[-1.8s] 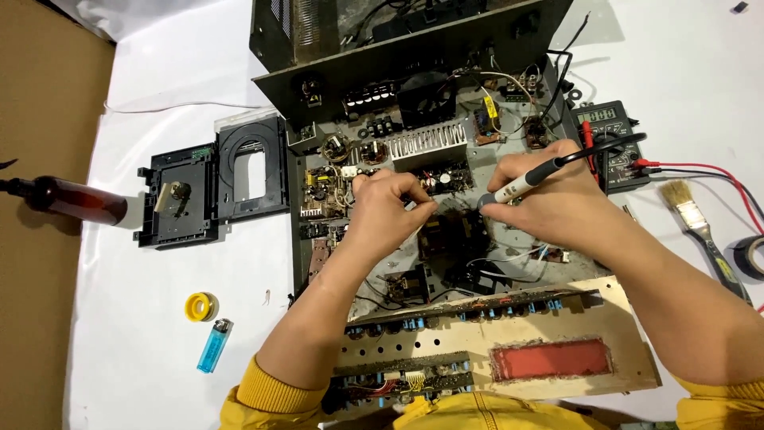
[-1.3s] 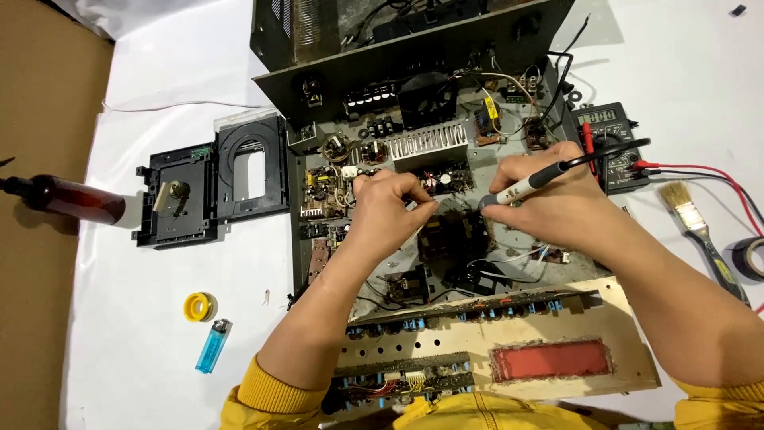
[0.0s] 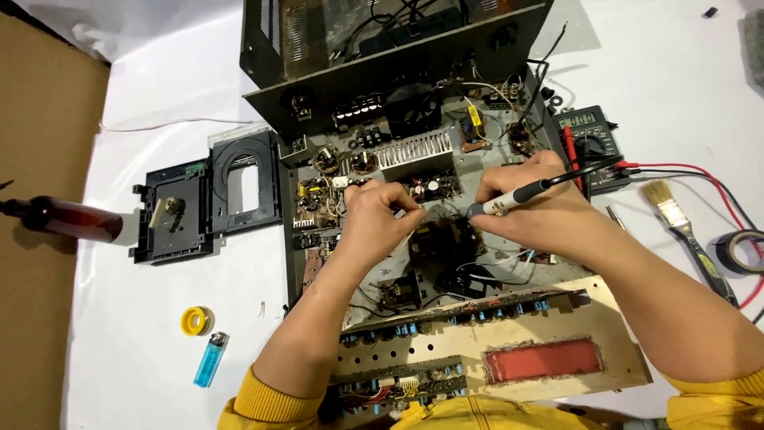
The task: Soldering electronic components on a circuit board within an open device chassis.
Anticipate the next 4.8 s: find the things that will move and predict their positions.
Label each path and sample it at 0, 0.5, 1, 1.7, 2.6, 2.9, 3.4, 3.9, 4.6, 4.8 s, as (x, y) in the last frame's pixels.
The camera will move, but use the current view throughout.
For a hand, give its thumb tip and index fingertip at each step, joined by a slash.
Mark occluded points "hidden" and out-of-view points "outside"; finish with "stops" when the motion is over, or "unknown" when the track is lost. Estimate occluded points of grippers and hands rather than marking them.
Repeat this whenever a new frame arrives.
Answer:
white and grey soldering iron: (497, 204) (565, 160) (642, 160) (637, 160) (616, 166) (647, 157) (638, 153) (633, 150) (625, 166) (609, 168)
thin solder wire: (429, 215) (428, 215) (465, 198) (503, 182) (500, 189) stops
left hand: (415, 213)/(413, 213) (427, 213)/(415, 217) (462, 196)/(449, 204) (498, 181)/(487, 186) (495, 188)/(482, 192) stops
right hand: (474, 213)/(486, 210) (527, 185)/(536, 172) (605, 174)/(617, 166) (594, 176)/(611, 169) (579, 182)/(591, 173) (605, 168)/(619, 160) (601, 159)/(615, 158) (600, 158)/(610, 154) (584, 182)/(594, 173) (573, 182)/(583, 172)

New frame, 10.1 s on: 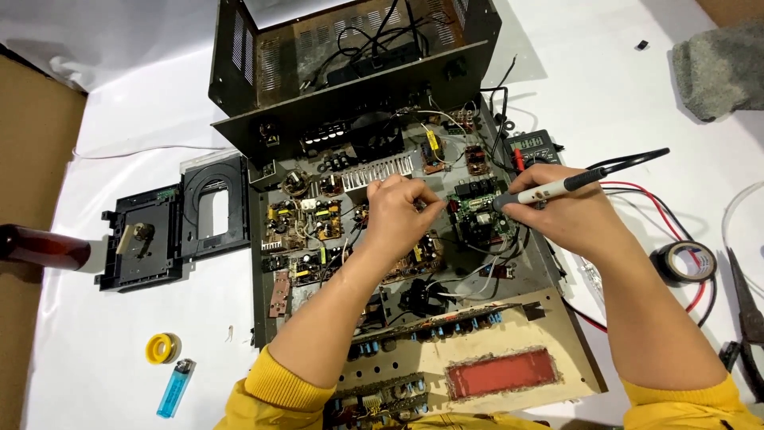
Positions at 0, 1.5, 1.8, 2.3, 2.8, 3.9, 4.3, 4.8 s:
white and grey soldering iron: (535, 193) (503, 222) (508, 221) (529, 205) (529, 205) (526, 210) stops
thin solder wire: (450, 204) (464, 213) (464, 216) (447, 201) (452, 183) (445, 198) (455, 201) (432, 174)
left hand: (444, 204)/(434, 209) (460, 207)/(448, 213) (462, 209)/(449, 217) (446, 198)/(430, 203) (456, 212)/(439, 172) (444, 196)/(437, 193) (452, 204)/(447, 194) (419, 178)/(414, 179)
right hand: (506, 206)/(513, 197) (476, 207)/(480, 200) (482, 205)/(488, 210) (520, 199)/(518, 206) (517, 201)/(516, 208) (512, 205)/(519, 215) (508, 206)/(510, 217) (511, 210)/(519, 218)

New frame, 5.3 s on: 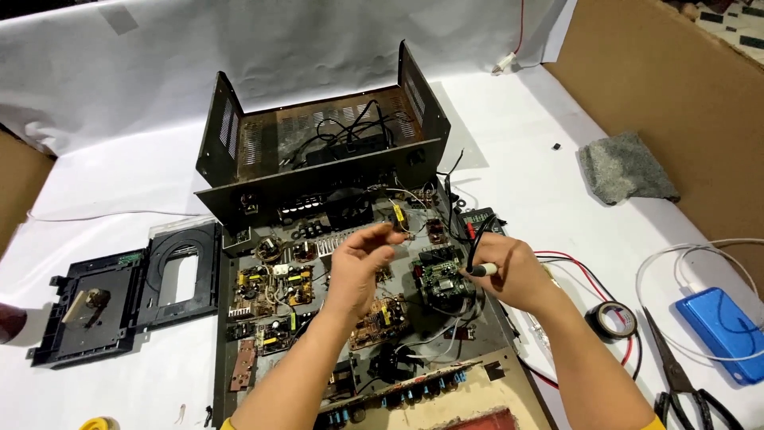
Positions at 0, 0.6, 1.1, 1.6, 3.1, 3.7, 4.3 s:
white and grey soldering iron: (483, 270) (480, 273) (476, 277) (486, 270) (512, 241) stops
thin solder wire: (406, 236) (420, 246) (405, 244) (403, 239) (415, 266) stops
left hand: (400, 249)/(391, 229) (427, 270)/(420, 246) (399, 248)/(396, 248) (393, 246)/(384, 244) (405, 264)/(406, 261) stops
right hand: (467, 268)/(478, 278) (450, 273)/(462, 284) (450, 280)/(469, 290) (462, 275)/(469, 281) (487, 227)/(485, 244) (485, 227)/(487, 246) (473, 239)/(486, 257)

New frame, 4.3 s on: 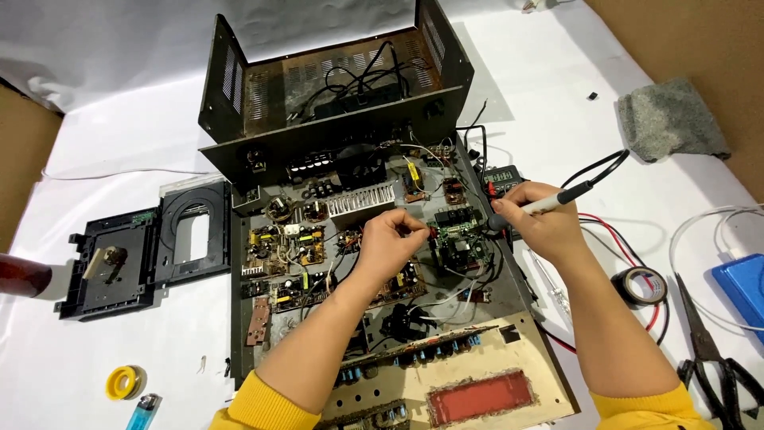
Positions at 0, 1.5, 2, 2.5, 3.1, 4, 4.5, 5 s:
thin solder wire: (433, 232) (443, 243) (444, 244) (444, 243) (433, 240) (432, 232) stops
left hand: (423, 232)/(424, 228) (434, 242)/(436, 237) (434, 242)/(437, 238) (433, 243)/(436, 240) (424, 242)/(423, 238) (419, 230)/(424, 225) (419, 231)/(425, 227) (420, 236)/(424, 229)
right hand: (495, 201)/(508, 220) (487, 211)/(504, 232) (486, 215)/(504, 234) (487, 213)/(505, 234) (496, 210)/(512, 233) (491, 207)/(508, 225) stops

